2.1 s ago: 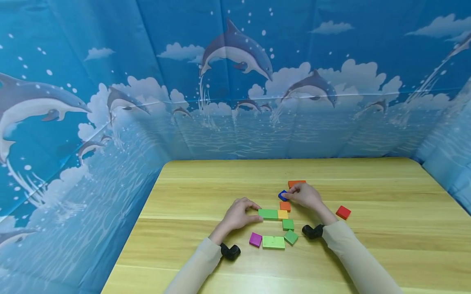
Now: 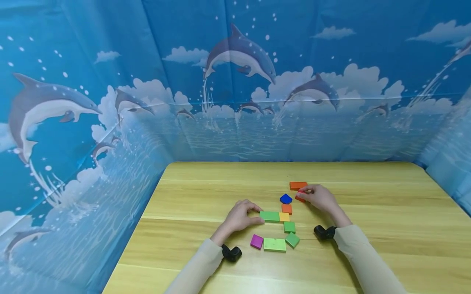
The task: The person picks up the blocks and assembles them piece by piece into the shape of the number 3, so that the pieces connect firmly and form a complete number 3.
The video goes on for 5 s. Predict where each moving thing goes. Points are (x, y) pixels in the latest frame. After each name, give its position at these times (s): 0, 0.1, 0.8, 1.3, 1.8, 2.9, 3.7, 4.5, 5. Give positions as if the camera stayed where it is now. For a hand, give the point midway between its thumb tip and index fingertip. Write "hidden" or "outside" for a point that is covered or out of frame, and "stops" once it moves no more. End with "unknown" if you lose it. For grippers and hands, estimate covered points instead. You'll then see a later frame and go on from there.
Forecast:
red square block: (302, 197) (300, 193) (283, 188) (296, 191) (296, 191) hidden hidden hidden hidden
long orange block: (298, 185) (298, 185) (298, 185) (292, 179) (282, 179) (269, 191) stops
right hand: (305, 194) (304, 191) (289, 186) (305, 179) (291, 179) (279, 190) stops

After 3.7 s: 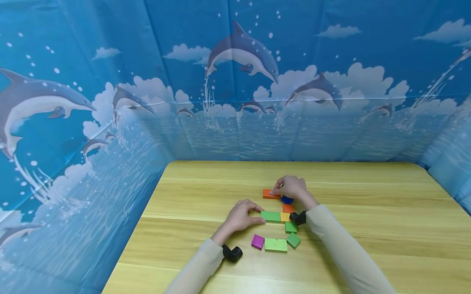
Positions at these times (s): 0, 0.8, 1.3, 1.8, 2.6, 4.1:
red square block: hidden hidden hidden (299, 191) (281, 180) (255, 193)
right hand: (281, 193) (280, 193) (281, 193) (306, 187) (288, 181) (262, 191)

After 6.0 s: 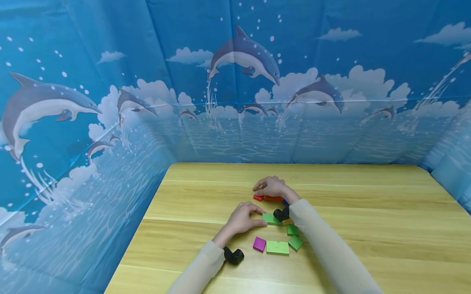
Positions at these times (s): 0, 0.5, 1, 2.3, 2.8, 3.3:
right hand: (262, 192) (264, 193) (265, 193) (265, 193) (291, 168) (330, 176)

